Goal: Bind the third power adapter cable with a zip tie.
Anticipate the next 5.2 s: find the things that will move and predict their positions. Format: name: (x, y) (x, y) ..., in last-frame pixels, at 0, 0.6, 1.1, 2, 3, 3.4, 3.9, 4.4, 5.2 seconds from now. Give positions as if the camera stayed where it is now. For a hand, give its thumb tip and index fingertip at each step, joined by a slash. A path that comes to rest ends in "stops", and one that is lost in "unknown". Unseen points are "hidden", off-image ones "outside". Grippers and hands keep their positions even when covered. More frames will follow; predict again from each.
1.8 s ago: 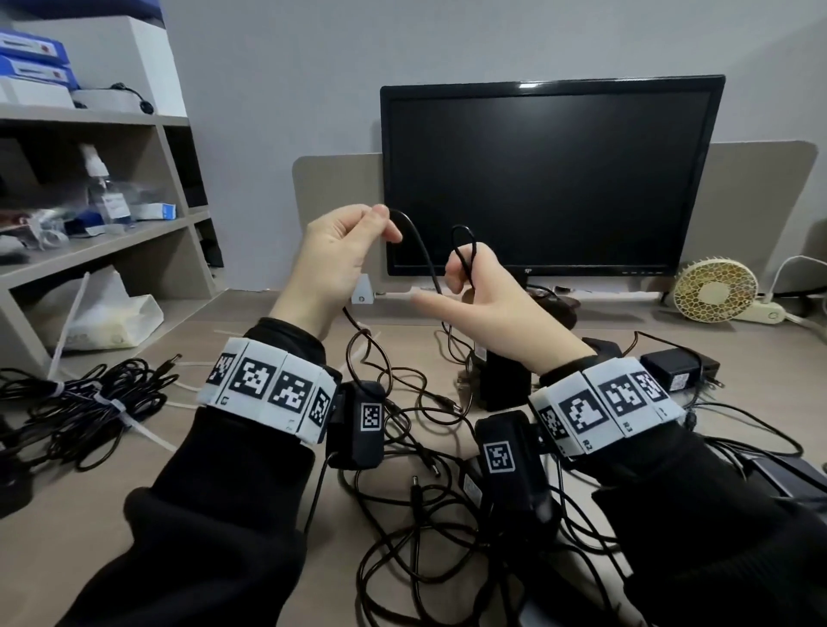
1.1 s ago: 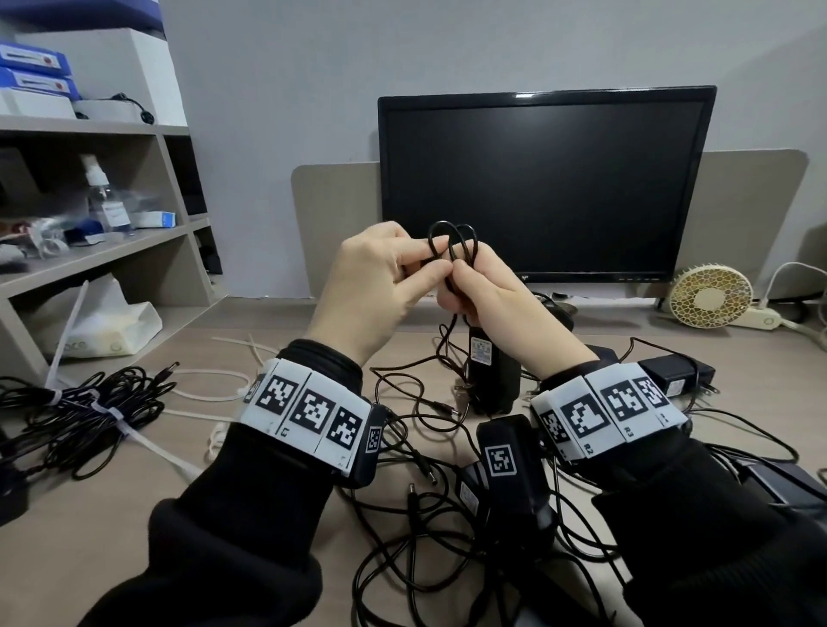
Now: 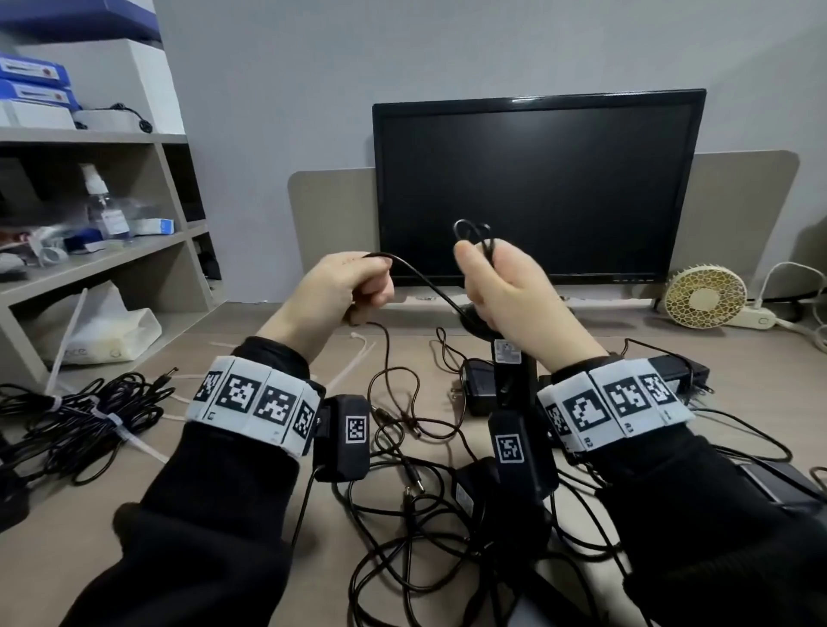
black power adapter with cable: (513, 368) (492, 362) (496, 383) (493, 348) (437, 390) (473, 379) (501, 375) (496, 381) (479, 379)
white zip tie: hidden hidden hidden hidden hidden hidden hidden (362, 313) (435, 206)
left hand: (393, 261)/(371, 292) (400, 229)/(407, 255) (448, 277)/(412, 283) (431, 313)/(407, 346) (429, 241)/(439, 248) (377, 243)/(391, 271) (344, 385)/(341, 380) (335, 332)/(342, 323) (383, 246)/(396, 270)
right hand: (455, 245)/(471, 284) (434, 254)/(442, 294) (408, 287)/(416, 308) (511, 209)/(515, 234) (424, 267)/(397, 278) (420, 275)/(428, 293) (439, 256)/(459, 290) (435, 260)/(454, 296) (415, 267)/(429, 291)

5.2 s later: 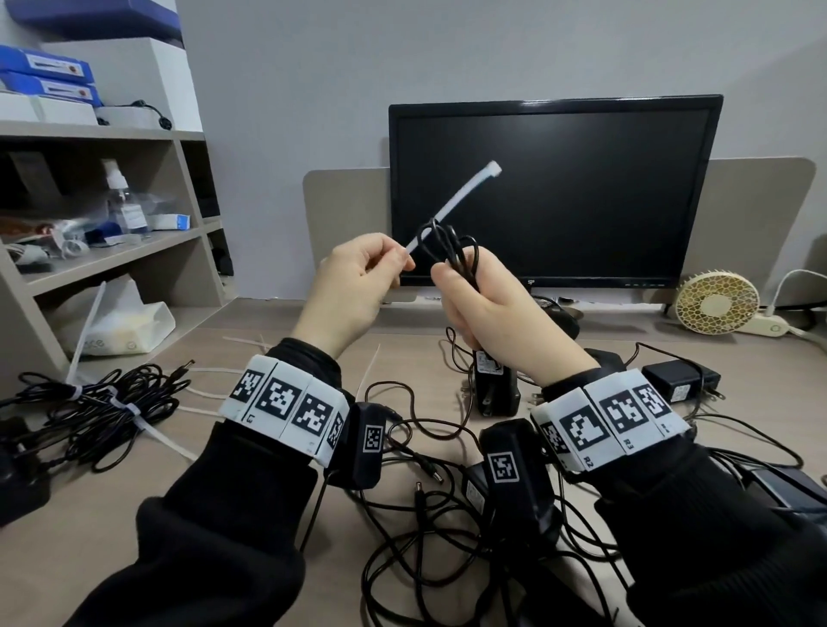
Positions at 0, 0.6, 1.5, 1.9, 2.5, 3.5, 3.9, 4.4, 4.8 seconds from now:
black power adapter with cable: (494, 378) (485, 383) (469, 257) (469, 274) (509, 381) (517, 367) (492, 373) (481, 377) (475, 381)
white zip tie: (452, 207) (507, 251) (477, 236) (471, 265) (482, 266) (486, 266) (430, 278) (475, 265) (471, 263)
left hand: (400, 245)/(413, 269) (417, 307)/(421, 330) (472, 245)/(458, 226) (460, 257)/(454, 278) (458, 260)/(457, 275) (465, 279)/(466, 292) (420, 267)/(483, 267) (452, 271)/(458, 294) (445, 266)/(452, 289)
right hand: (433, 266)/(445, 290) (445, 265)/(418, 273) (452, 275)/(470, 269) (452, 281)/(461, 270) (452, 288)/(477, 292) (479, 277)/(500, 270) (500, 220)/(509, 229) (505, 215)/(477, 215) (499, 216)/(470, 214)

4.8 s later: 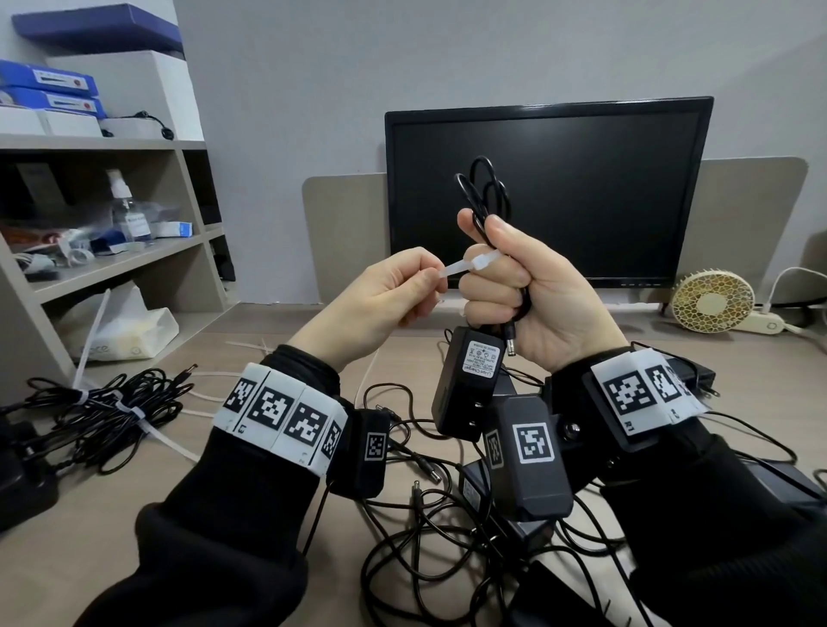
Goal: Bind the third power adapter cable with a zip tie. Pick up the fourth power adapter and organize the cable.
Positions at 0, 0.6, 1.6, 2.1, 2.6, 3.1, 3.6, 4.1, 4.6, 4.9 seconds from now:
black power adapter with cable: (468, 380) (471, 372) (473, 367) (498, 362) (487, 389) (469, 368) (498, 359) (532, 342) (395, 339) (271, 338)
white zip tie: (463, 266) (469, 262) (461, 264) (489, 251) (516, 252) (531, 244) (459, 270) (456, 260) (144, 210) outside
left hand: (437, 270)/(445, 291) (444, 268)/(451, 291) (456, 264)/(458, 265) (448, 259)/(445, 296) (464, 277)/(472, 308) (463, 279)/(466, 308) (392, 293)/(382, 319) (380, 276)/(367, 310) (319, 425)/(335, 353) (115, 389)/(105, 359)
right hand: (488, 221)/(460, 219) (499, 217)/(478, 218) (472, 231)/(471, 237) (454, 223)/(487, 217) (459, 252)/(480, 275) (450, 260)/(480, 251) (483, 237)/(498, 244) (519, 215)/(520, 221) (328, 233)/(328, 230) (167, 259)/(148, 252)

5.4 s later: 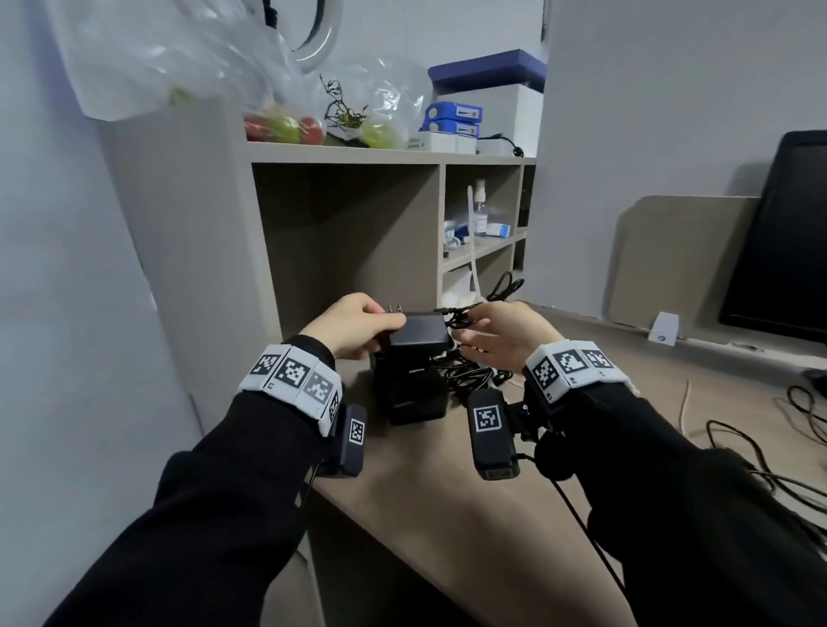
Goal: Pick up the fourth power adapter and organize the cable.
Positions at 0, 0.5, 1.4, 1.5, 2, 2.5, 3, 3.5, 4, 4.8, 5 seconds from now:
black power adapter with cable: (416, 336) (456, 401) (424, 403) stops
white zip tie: (473, 252) (443, 344) (668, 406) stops
left hand: (404, 317)/(387, 319) (449, 399)/(427, 406) (626, 381)/(615, 397) (709, 409)/(704, 423) outside outside outside outside (728, 304)/(746, 316) outside outside
right hand: (468, 319)/(464, 318) (486, 378)/(496, 377) (676, 377)/(680, 389) (749, 383)/(751, 396) outside outside outside outside outside outside outside

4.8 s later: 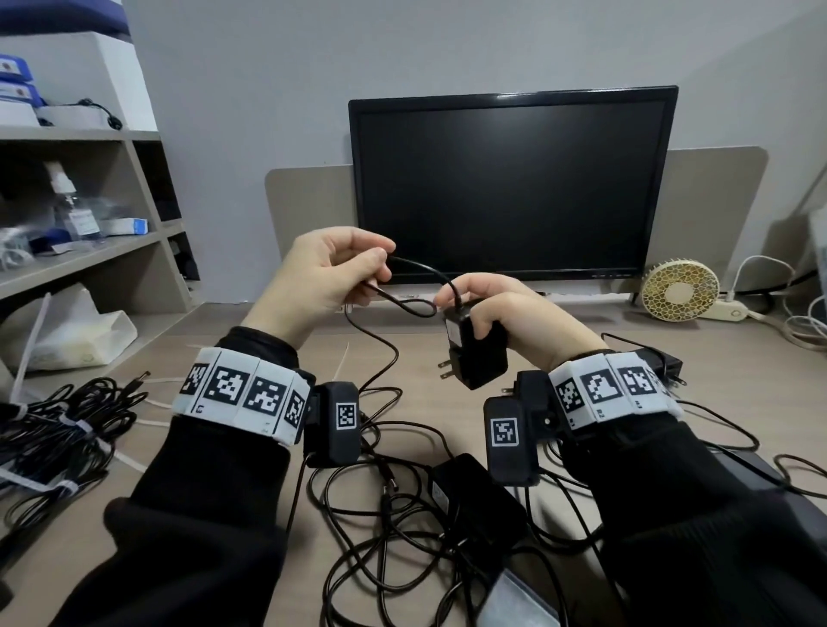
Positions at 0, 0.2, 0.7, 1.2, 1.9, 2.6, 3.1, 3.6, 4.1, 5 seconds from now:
black power adapter with cable: (476, 346) (442, 379) (453, 354) (465, 367) (452, 380) (505, 340) (476, 375) (451, 384) (476, 364) (483, 370)
left hand: (381, 256)/(396, 253) (414, 264)/(410, 267) (417, 319)/(415, 342) (360, 255)/(361, 288) (430, 279)/(420, 263) (445, 331)/(445, 345) (393, 243)/(384, 274) (408, 233)/(396, 258) (445, 290)/(440, 316) (410, 239)/(405, 282)
right hand: (473, 332)/(431, 307) (421, 347)/(408, 312) (463, 263)/(451, 262) (465, 271)/(444, 273) (406, 304)/(407, 305) (522, 226)/(527, 234) (429, 267)/(424, 285) (389, 305)/(404, 306) (441, 240)/(450, 273) (439, 248)/(445, 274)

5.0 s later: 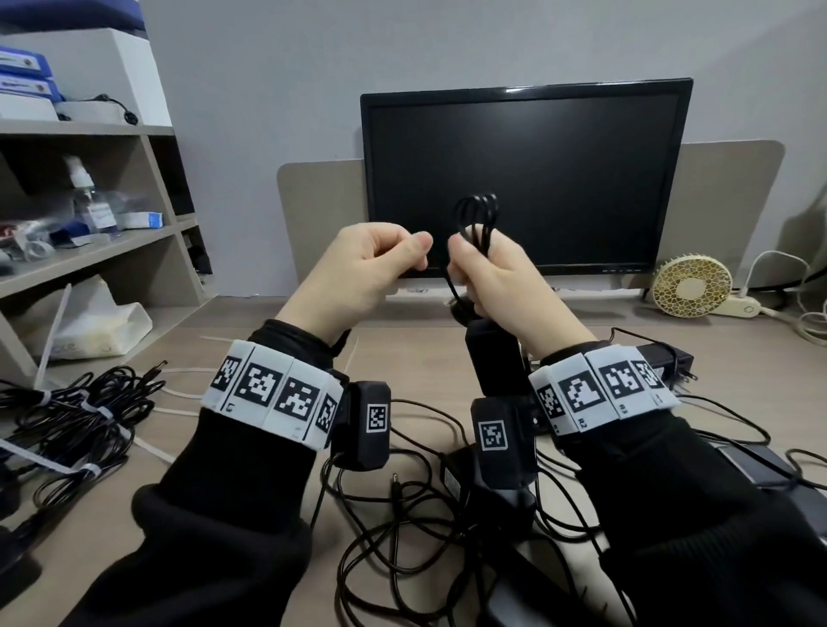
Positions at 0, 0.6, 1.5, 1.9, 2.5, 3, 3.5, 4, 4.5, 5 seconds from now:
black power adapter with cable: (498, 358) (424, 379) (435, 393) (452, 375) (448, 379) (448, 383) (443, 383) (449, 384) (465, 374) (476, 383)
white zip tie: hidden hidden hidden hidden (313, 347) (296, 331) (371, 170) (463, 211) (503, 252) (458, 265)
left hand: (425, 231)/(420, 273) (384, 186)/(401, 246) (423, 185)/(428, 247) (325, 351)/(316, 359) (290, 414)/(279, 401) (272, 374)/(270, 373) (328, 239)/(353, 236) (401, 265)/(403, 272) (409, 268)/(400, 260) (474, 259)/(426, 302)
right hand: (453, 240)/(458, 266) (389, 294)/(378, 284) (396, 300)/(390, 303) (424, 278)/(415, 276) (415, 284)/(403, 284) (414, 288)/(401, 289) (418, 284)/(411, 265) (406, 300)/(405, 266) (439, 287)/(403, 267) (420, 283)/(416, 283)

